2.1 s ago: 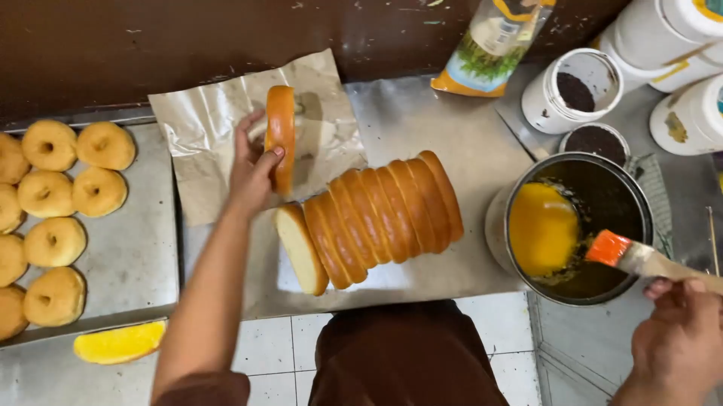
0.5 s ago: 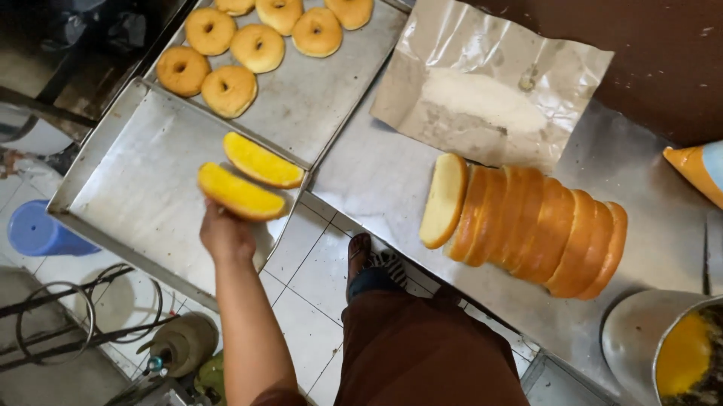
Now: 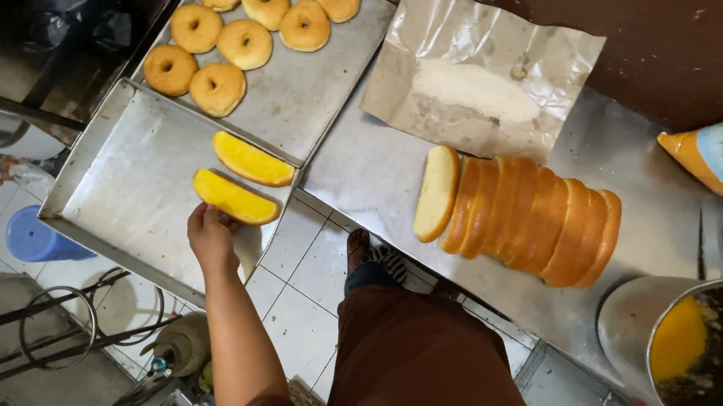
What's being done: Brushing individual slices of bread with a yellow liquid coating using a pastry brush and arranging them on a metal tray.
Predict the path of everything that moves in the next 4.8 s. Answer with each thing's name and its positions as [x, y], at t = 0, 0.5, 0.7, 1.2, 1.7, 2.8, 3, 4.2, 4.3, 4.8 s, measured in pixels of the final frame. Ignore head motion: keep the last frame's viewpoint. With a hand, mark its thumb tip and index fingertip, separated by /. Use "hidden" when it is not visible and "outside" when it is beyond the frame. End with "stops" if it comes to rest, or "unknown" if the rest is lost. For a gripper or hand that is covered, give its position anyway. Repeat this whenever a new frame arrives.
pastry brush with orange bristles and wooden handle: hidden outside outside outside [709, 337] outside outside outside outside outside
bread slice: [436, 193] [437, 193] [434, 190] [407, 189] [406, 188] [621, 338] [624, 324] [636, 306] [640, 307] [673, 315]
left hand: [209, 208]/[204, 205] [445, 194]/[425, 165] [468, 201]/[439, 166] [400, 188]/[405, 167] [414, 194]/[399, 169] [682, 385]/[705, 330] [703, 389]/[713, 324] [712, 321]/outside [716, 322]/outside outside

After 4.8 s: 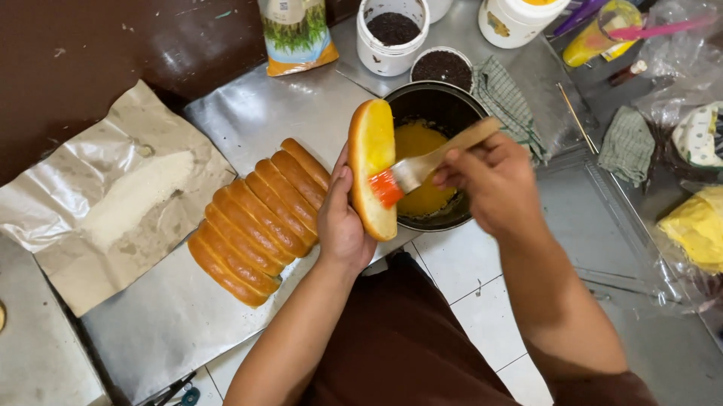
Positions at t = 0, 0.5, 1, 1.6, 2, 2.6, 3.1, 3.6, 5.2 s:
pastry brush with orange bristles and wooden handle: [435, 161] [443, 170] [449, 125] [451, 228] [450, 112] [437, 147] [408, 184] [470, 145] hidden
bread slice: [374, 169] [352, 168] [352, 156] [366, 145] [369, 172] [373, 186] [358, 200] [206, 214] outside
left hand: [344, 172]/[347, 140] [323, 171]/[324, 140] [324, 164]/[321, 133] [340, 149]/[336, 118] [342, 178]/[345, 146] [344, 190]/[345, 157] [322, 205]/[329, 171] [163, 230]/[188, 201] outside
right hand: [455, 147]/[456, 144] [454, 168]/[466, 166] [463, 121]/[463, 119] [469, 206]/[474, 206] [460, 108]/[463, 104] [459, 132]/[464, 131] [414, 182]/[422, 185] [478, 140]/[486, 142] unknown

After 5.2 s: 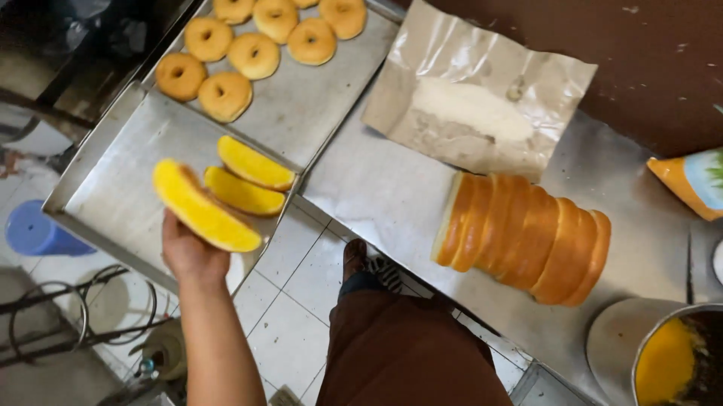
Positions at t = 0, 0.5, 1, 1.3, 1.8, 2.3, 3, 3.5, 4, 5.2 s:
pastry brush with orange bristles and wooden handle: hidden hidden outside outside [711, 369] outside outside outside outside outside
bread slice: [207, 208] [224, 224] [236, 222] stops
bread slice: [453, 220] [453, 220] [453, 220] [460, 220] [498, 229] [655, 379] [651, 353] [657, 357] [655, 332] [664, 327]
left hand: [174, 208]/[194, 193] [201, 228]/[189, 228] [407, 210]/[387, 182] [474, 221]/[463, 201] [519, 254]/[529, 220] [688, 405]/[719, 354] [681, 400]/[704, 337] outside/[715, 339] [675, 372]/[707, 324] [689, 324]/[706, 316]

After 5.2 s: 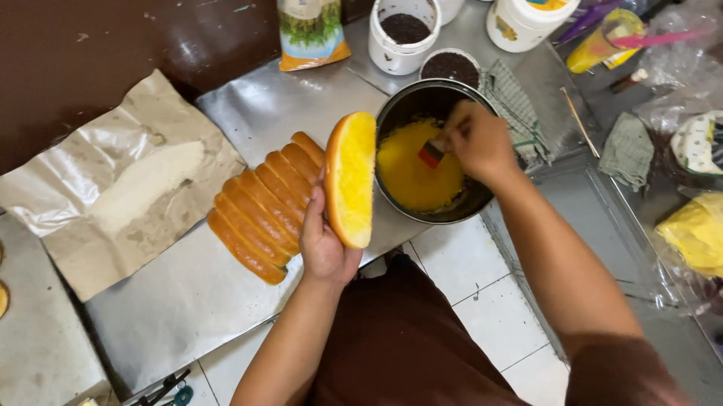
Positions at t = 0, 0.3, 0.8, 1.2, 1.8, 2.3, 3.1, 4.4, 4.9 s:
pastry brush with orange bristles and wooden handle: [445, 136] [454, 132] [425, 161] [447, 141] [432, 173] [427, 174] [496, 156] hidden hidden
bread slice: [351, 179] [352, 178] [373, 177] [357, 172] [375, 160] [376, 175] [115, 197] outside outside
left hand: [316, 189]/[331, 162] [323, 189]/[331, 162] [343, 185]/[346, 155] [330, 182]/[331, 152] [347, 171]/[345, 140] [341, 180]/[349, 147] [114, 208]/[124, 192] outside outside
right hand: [446, 133]/[450, 130] [462, 129]/[463, 129] [448, 177]/[456, 172] [449, 138]/[457, 133] [453, 161]/[455, 155] [442, 170]/[451, 169] [510, 153]/[516, 153] unknown

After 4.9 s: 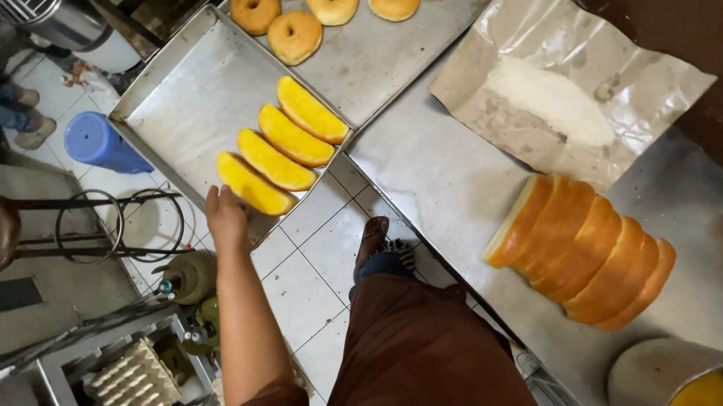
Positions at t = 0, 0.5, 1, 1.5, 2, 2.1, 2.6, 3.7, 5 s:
bread slice: [255, 185] [298, 190] hidden hidden hidden hidden hidden hidden hidden
bread slice: [517, 221] [517, 221] [512, 206] [671, 383] outside outside outside outside outside
left hand: [228, 184]/[221, 186] [455, 204]/[437, 168] [517, 227]/[527, 198] outside outside outside outside outside outside

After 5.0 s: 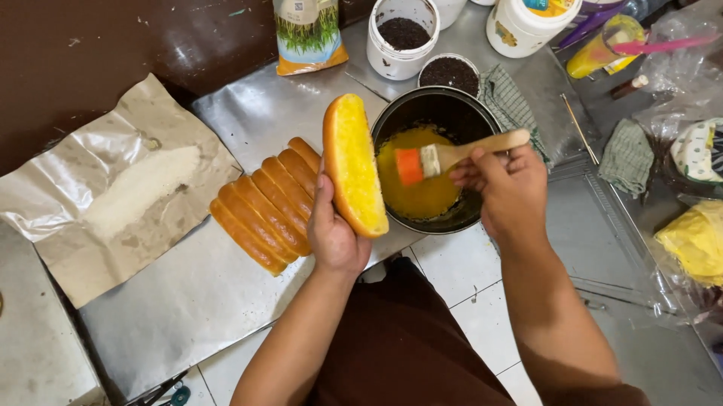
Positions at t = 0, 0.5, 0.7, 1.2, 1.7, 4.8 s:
pastry brush with orange bristles and wooden handle: [461, 153] [414, 229] [442, 119] [430, 163] [451, 133] hidden
bread slice: [355, 166] [353, 173] [369, 195] [320, 199] [371, 196] outside
left hand: [320, 177]/[329, 150] [321, 182]/[331, 152] [330, 198]/[343, 167] [283, 206]/[302, 179] [343, 192]/[358, 167] outside
right hand: [474, 151]/[474, 151] [442, 218]/[451, 218] [463, 117]/[468, 118] [432, 162]/[441, 156] [460, 138]/[469, 140] unknown

